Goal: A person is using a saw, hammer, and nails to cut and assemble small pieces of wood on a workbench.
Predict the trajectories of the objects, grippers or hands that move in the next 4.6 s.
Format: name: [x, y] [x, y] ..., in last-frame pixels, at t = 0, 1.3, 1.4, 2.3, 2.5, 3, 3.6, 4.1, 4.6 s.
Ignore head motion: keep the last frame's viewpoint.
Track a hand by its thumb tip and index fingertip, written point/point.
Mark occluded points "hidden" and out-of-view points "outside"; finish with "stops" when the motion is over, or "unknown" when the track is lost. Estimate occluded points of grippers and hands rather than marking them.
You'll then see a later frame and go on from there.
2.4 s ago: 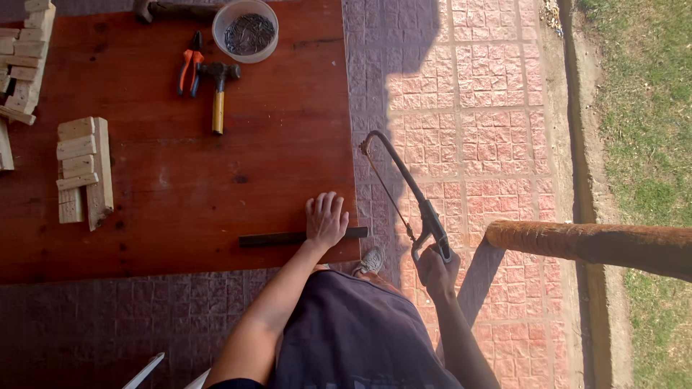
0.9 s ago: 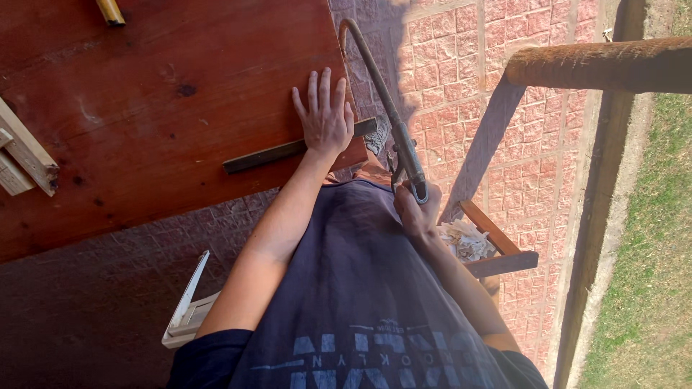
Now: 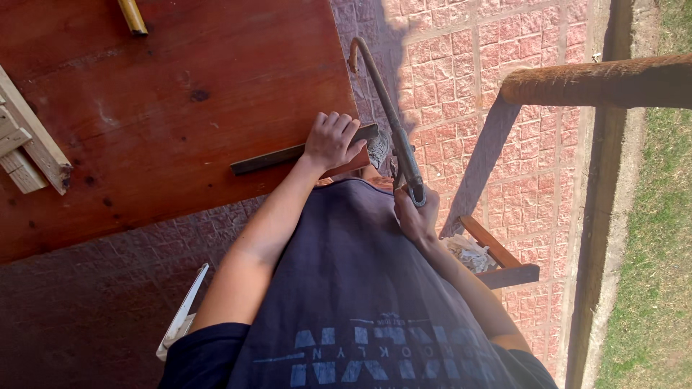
metal hacksaw: [394, 122] [396, 121] [396, 124] [399, 129] [395, 119] [389, 109] [384, 91] [391, 93] [406, 143]
right hand: [395, 193]/[397, 210] [390, 192]/[389, 210] [391, 194]/[392, 212] [395, 198]/[395, 213] [389, 183]/[388, 199] [384, 167]/[385, 181] [380, 148]/[382, 160] [386, 154]/[384, 169] [398, 215]/[401, 235]

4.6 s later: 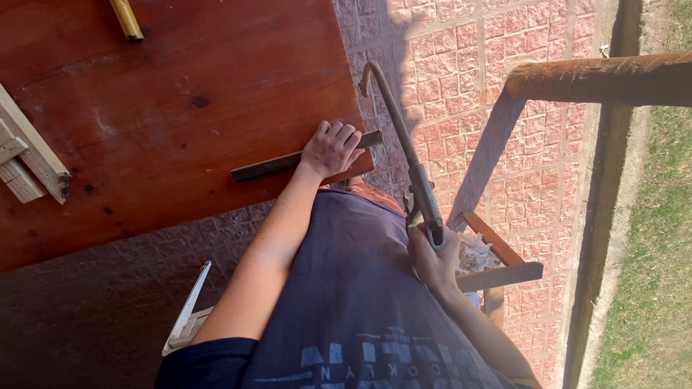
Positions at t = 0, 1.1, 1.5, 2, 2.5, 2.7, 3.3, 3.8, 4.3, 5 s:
metal hacksaw: [411, 155] [398, 126] [389, 103] [405, 135] [408, 129] [395, 117] [416, 147] [397, 116] [384, 96] [383, 87]
right hand: [403, 229]/[407, 249] [394, 187]/[395, 208] [383, 170]/[383, 184] [399, 202]/[402, 225] [397, 200]/[401, 218] [390, 185]/[390, 205] [410, 222]/[411, 239] [393, 169]/[396, 189] [381, 155]/[381, 172] [380, 147]/[380, 160]

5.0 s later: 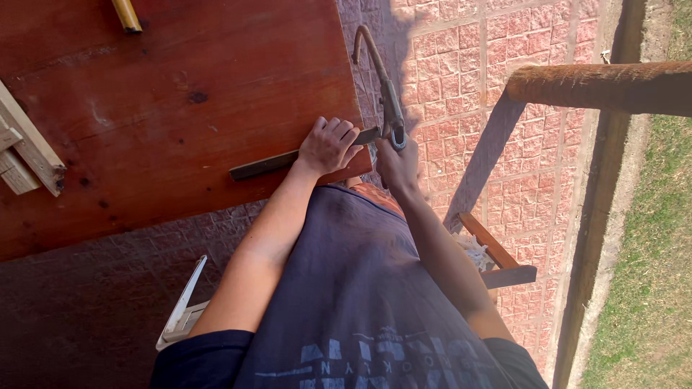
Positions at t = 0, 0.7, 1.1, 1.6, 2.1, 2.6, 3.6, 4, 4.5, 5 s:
metal hacksaw: [387, 88] [400, 105] [413, 140] [392, 94] [394, 96] [411, 134] [400, 110] [398, 100] [422, 151] [401, 104]
right hand: [382, 149]/[382, 161] [396, 164]/[400, 185] [405, 207]/[406, 224] [389, 162]/[389, 178] [390, 159]/[392, 175] [403, 206]/[406, 221] [397, 171]/[395, 195] [393, 170]/[396, 185] [413, 222]/[418, 239] [396, 175]/[399, 192]

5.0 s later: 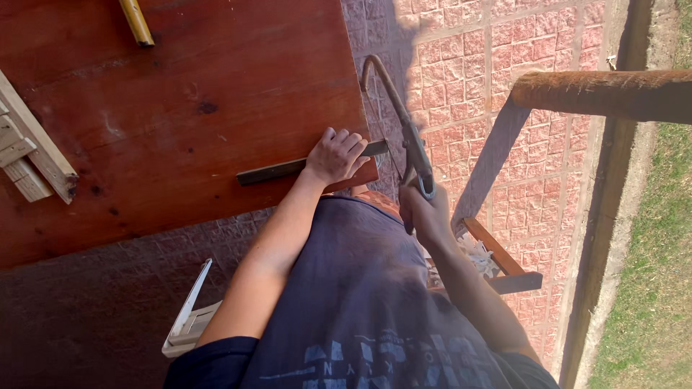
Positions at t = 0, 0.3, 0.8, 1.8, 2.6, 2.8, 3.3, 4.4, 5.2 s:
metal hacksaw: [407, 122] [407, 123] [422, 163] [419, 151] [398, 102] [412, 130] [414, 125] [410, 119] [408, 117]
dark thin wood strip: [311, 163] [312, 160] [312, 168] [309, 157] [308, 153] [308, 151] [308, 152] [306, 149] [310, 159]
left hand: [365, 161]/[364, 146] [366, 159]/[365, 145] [367, 161]/[365, 146] [363, 149]/[360, 135] [363, 145]/[359, 131] [363, 144]/[360, 129] [363, 145]/[361, 130] [362, 144]/[360, 129] [368, 150]/[367, 137]
right hand: [401, 192]/[404, 208] [400, 193]/[403, 207] [413, 233]/[417, 251] [412, 224]/[414, 238] [392, 168]/[394, 182] [404, 198]/[408, 216] [404, 193]/[409, 209] [406, 185]/[412, 200] [401, 184]/[402, 196]

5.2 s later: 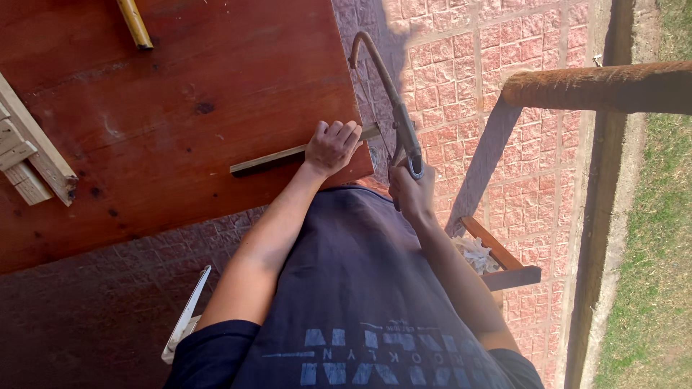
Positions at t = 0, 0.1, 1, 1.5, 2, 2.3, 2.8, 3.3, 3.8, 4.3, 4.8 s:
metal hacksaw: [398, 105] [396, 110] [391, 121] [393, 114] [389, 102] [397, 123] [397, 122] [396, 127] [385, 99] [384, 84] [383, 79]
right hand: [394, 171]/[396, 182] [395, 181]/[395, 192] [396, 196]/[398, 209] [391, 193]/[395, 206] [389, 176]/[392, 187] [399, 203]/[400, 212] [399, 195]/[400, 206] [398, 202]/[398, 209] [385, 170]/[386, 179] [381, 145]/[385, 156] [381, 147]/[381, 156]

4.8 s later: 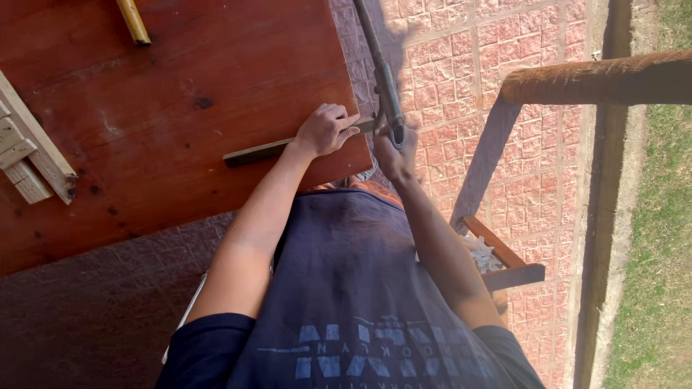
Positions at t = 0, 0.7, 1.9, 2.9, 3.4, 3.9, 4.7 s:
metal hacksaw: [381, 67] [392, 109] [386, 94] [377, 76] [374, 74] [381, 83] [388, 97]
right hand: [380, 136]/[381, 145] [395, 198]/[395, 207] [386, 171]/[388, 180] [381, 154]/[383, 165] [379, 146]/[378, 156] [384, 160]/[385, 169] [387, 174]/[391, 182]

